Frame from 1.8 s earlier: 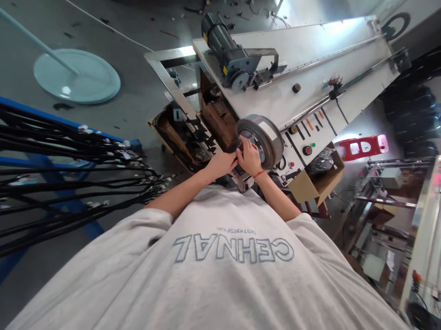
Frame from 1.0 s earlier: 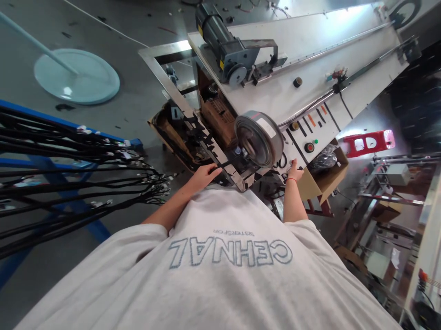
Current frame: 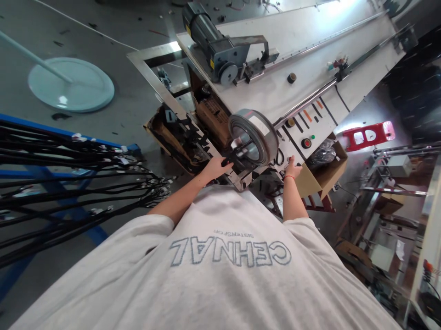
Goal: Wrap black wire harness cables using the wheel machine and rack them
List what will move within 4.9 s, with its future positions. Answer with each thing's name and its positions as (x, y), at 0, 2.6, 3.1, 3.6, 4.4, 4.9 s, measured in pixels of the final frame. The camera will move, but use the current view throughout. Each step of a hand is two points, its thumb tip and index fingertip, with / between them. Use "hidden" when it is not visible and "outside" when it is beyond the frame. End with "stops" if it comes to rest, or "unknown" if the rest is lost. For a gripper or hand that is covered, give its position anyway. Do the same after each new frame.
black wire harness with connectors: (227, 160) (223, 168) (223, 168) (214, 167) (223, 158) (223, 162)

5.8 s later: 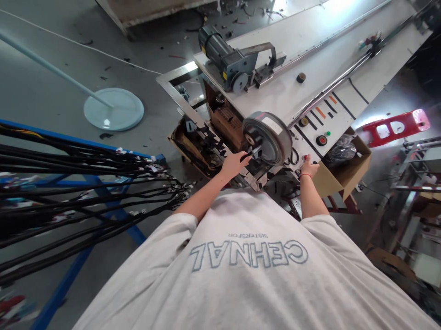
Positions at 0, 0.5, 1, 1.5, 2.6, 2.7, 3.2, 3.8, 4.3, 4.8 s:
black wire harness with connectors: (244, 157) (244, 161) (246, 161) (230, 168) (237, 166) (237, 164) (240, 164) (248, 163) (246, 161) (251, 152)
left hand: (251, 158)/(249, 161) (252, 151)/(251, 162) (249, 161)/(252, 161) (225, 178)/(221, 183) (237, 169)/(236, 171) (234, 174)/(232, 175) (239, 171)/(239, 171) (249, 158)/(254, 169) (251, 155)/(256, 166) (253, 150)/(248, 147)
right hand: (309, 155)/(313, 162) (309, 155)/(312, 163) (309, 155)/(313, 163) (308, 156)/(313, 163) (309, 155)/(312, 163) (308, 155)/(312, 163) (308, 156)/(312, 163) (308, 156)/(312, 163) (309, 155)/(317, 160) (261, 104)/(264, 119)

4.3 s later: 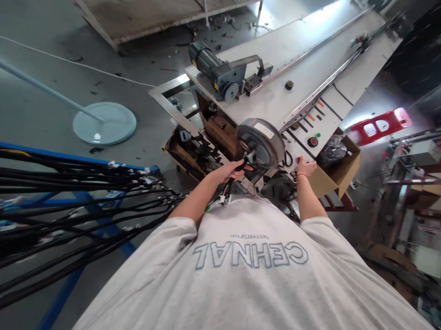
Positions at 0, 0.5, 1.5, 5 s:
black wire harness with connectors: (242, 166) (247, 157) (242, 155) (245, 159)
left hand: (246, 160)/(252, 170) (249, 155)/(244, 153) (236, 141)/(230, 141) (229, 170)/(227, 183)
right hand: (303, 156)/(311, 160) (253, 110)/(257, 124) (236, 153)/(237, 175) unknown

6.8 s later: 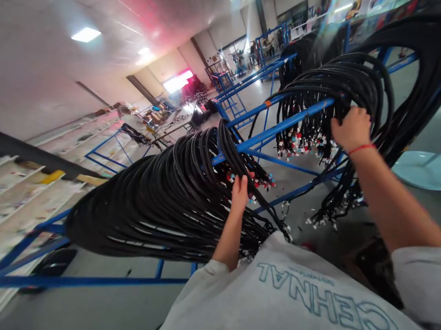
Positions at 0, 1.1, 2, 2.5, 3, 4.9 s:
black wire harness with connectors: (229, 142) (209, 146) (209, 146) hidden hidden hidden
black wire harness with connectors: (342, 103) (256, 125) (295, 202) (429, 284) outside outside
left hand: (247, 174)/(248, 171) (267, 153)/(263, 160) (265, 175)/(266, 170) outside/(425, 292) outside outside/(422, 326)
right hand: (318, 121)/(329, 108) (288, 192)/(290, 193) (309, 239)/(317, 251) (365, 279)/(367, 267) unknown

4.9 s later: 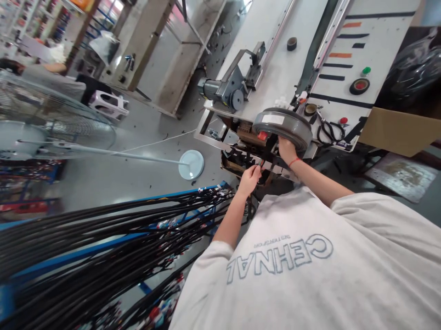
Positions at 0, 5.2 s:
left hand: (261, 166)/(263, 171) (281, 144)/(280, 140)
right hand: (271, 135)/(271, 138) (294, 78)/(293, 86)

